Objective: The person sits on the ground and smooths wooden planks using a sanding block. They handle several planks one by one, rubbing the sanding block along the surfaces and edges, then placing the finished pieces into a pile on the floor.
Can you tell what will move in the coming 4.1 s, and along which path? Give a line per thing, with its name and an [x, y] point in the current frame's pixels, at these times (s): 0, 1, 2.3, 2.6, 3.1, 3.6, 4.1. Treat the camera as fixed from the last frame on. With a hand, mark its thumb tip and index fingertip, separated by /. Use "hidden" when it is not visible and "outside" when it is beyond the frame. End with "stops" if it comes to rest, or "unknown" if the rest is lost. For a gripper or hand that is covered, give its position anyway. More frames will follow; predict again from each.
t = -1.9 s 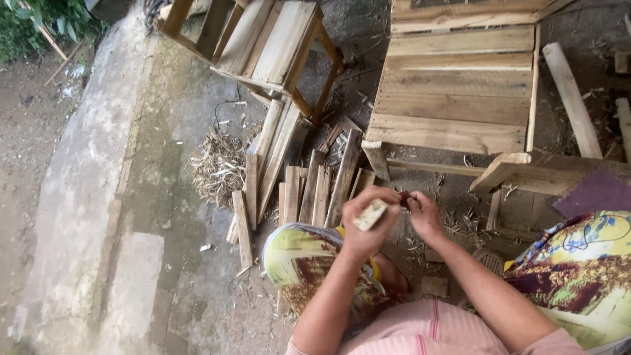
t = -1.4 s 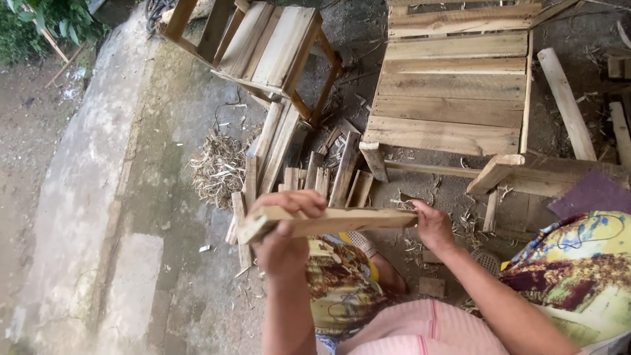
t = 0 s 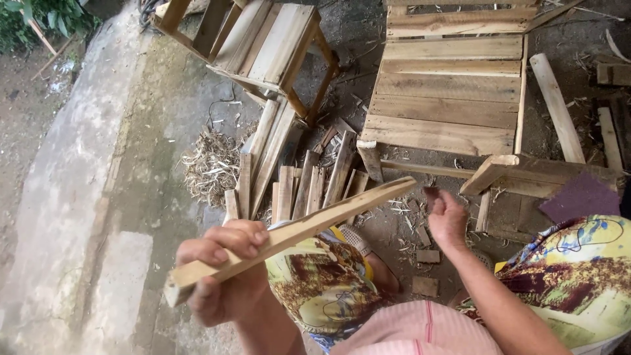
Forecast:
dark red sandpaper piece: [430, 194] [367, 190] [404, 213] [442, 201] [428, 202] [432, 202] [424, 203]
thick pale wooden plank: [301, 229] [298, 224] [249, 147] [268, 93] [281, 150] [310, 182] [312, 183]
left hand: [210, 281]/[224, 268] [269, 241]/[269, 227] [214, 118]/[221, 127] [273, 65]/[270, 69] [222, 186]/[223, 187] [282, 241]/[285, 247] [299, 244]/[304, 254]
right hand: [440, 204]/[433, 194] [382, 214]/[374, 198] [424, 232]/[410, 221] [466, 219]/[455, 204] [454, 217]/[440, 204] [454, 209]/[441, 200] [443, 212]/[434, 199]

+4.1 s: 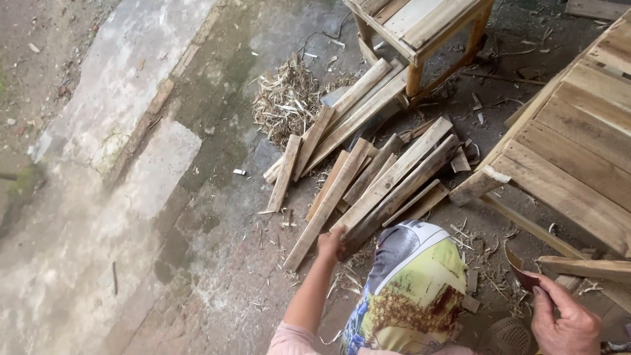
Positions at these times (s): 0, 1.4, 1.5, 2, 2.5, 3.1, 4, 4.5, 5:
dark red sandpaper piece: [519, 268] [522, 256] [503, 254] [587, 176] outside outside [585, 190] [601, 182] outside
thick pale wooden plank: [392, 177] [437, 190] stops
long thin wooden plank: [327, 204] [352, 142] [403, 140] [504, 231] [553, 296] [510, 262] [535, 262] [511, 278] [508, 272]
left hand: [345, 226]/[344, 237] [330, 250]/[336, 218] [372, 285]/[365, 225] [415, 345]/[430, 275] outside outside/[449, 308] outside/[473, 305] outside/[451, 329] outside/[425, 332]
right hand: [537, 289]/[535, 271] [550, 275]/[549, 263] [537, 299]/[537, 290] [566, 210]/[556, 203] [616, 194]/[611, 181] outside [593, 208]/[589, 193] [591, 196]/[593, 189] outside

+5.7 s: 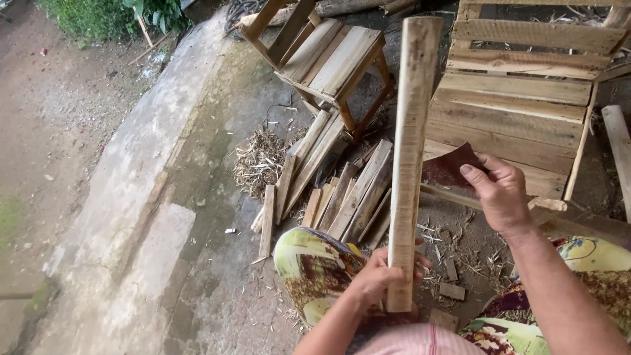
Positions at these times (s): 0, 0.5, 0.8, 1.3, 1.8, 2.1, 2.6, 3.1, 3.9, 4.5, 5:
dark red sandpaper piece: [454, 166] [433, 192] [426, 205] [413, 217] [400, 201] [379, 211] [383, 202] [406, 226] [387, 222] [386, 225] [392, 219]
long thin wooden plank: [409, 163] [409, 167] [400, 193] [386, 211] [373, 209] [363, 206] [357, 207] [366, 212] [357, 224] [354, 228] [327, 235]
left hand: [410, 278]/[422, 247] [415, 262]/[424, 252] [384, 237]/[353, 195] [370, 203]/[370, 191] [353, 201]/[352, 195] [358, 205]/[356, 201] [333, 205]/[333, 200] [340, 209]/[339, 204] [369, 217]/[365, 222] [361, 220]/[356, 223] [315, 241]/[314, 240]
right hand: [465, 170]/[459, 167] [406, 208]/[414, 189] [402, 219]/[410, 202] [399, 227]/[397, 211] [409, 215]/[399, 199] [390, 222]/[381, 204] [393, 221]/[381, 203] [416, 241]/[408, 226] [382, 238]/[379, 215] [400, 237]/[390, 221] [402, 231]/[391, 217]

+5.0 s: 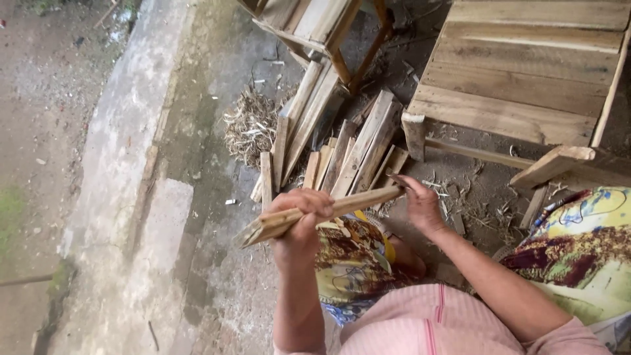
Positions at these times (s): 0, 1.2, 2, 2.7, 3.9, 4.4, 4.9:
dark red sandpaper piece: [396, 179] [412, 173] [400, 177] [360, 184] [362, 184] [409, 185] [412, 188]
long thin wooden plank: [325, 210] [315, 228] [304, 217] [301, 186] [275, 226] [247, 200] [326, 170]
left hand: [313, 218]/[312, 217] [273, 258]/[276, 255] [238, 273]/[235, 206] [290, 203]/[285, 180] [230, 250]/[194, 242] [131, 225]/[140, 217] [285, 222]/[291, 215]
right hand: [407, 192]/[395, 178] [423, 186]/[412, 171] [419, 186]/[419, 179] [382, 209]/[369, 188] [382, 204]/[370, 187] [422, 195]/[417, 181] [426, 196]/[423, 181]

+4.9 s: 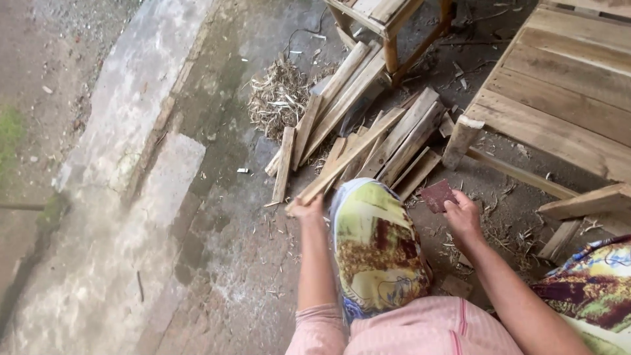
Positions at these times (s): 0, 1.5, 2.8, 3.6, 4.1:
dark red sandpaper piece: [438, 195] [449, 210] [454, 219] stops
long thin wooden plank: [346, 160] [375, 153] stops
short reddish wooden slat: [332, 158] [324, 161] [348, 156] stops
short pale wooden slat: [283, 165] [283, 165] [285, 141] [317, 123] [349, 157]
short brown wooden slat: [306, 131] [306, 131] [306, 131] [318, 129] [353, 166]
left hand: [296, 203]/[302, 197] [318, 190]/[315, 188] [294, 169]/[280, 165] [309, 155]/[307, 148] [334, 151]/[326, 145]
right hand: [451, 206]/[450, 191] [456, 217]/[464, 204] [462, 226]/[467, 214] stops

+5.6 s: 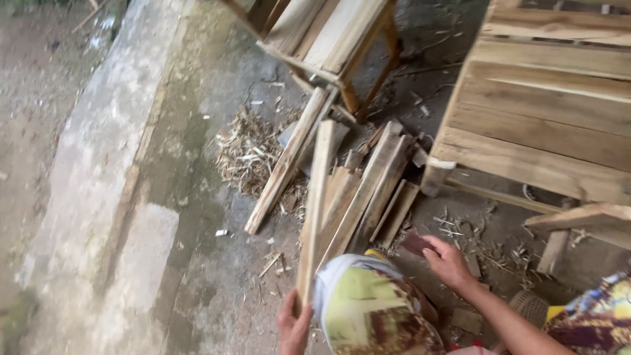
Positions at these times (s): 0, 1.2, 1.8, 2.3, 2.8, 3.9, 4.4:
dark red sandpaper piece: [416, 244] hidden hidden [426, 223] [412, 214] [407, 220] [408, 224]
long pale wooden plank: [314, 212] [425, 273] [422, 239] [407, 225] [402, 234] [392, 234] [385, 235]
left hand: [313, 305]/[308, 292] [406, 289]/[416, 279] [414, 225]/[421, 220] [404, 211]/[410, 213] [391, 217]/[399, 217] [357, 209]/[365, 208] [344, 210]/[351, 208]
right hand: [426, 249]/[418, 240] [428, 287]/[418, 295] [441, 279]/[430, 281] [434, 253]/[423, 237] [430, 249]/[415, 227] [416, 246]/[405, 231] [424, 246]/[411, 232]

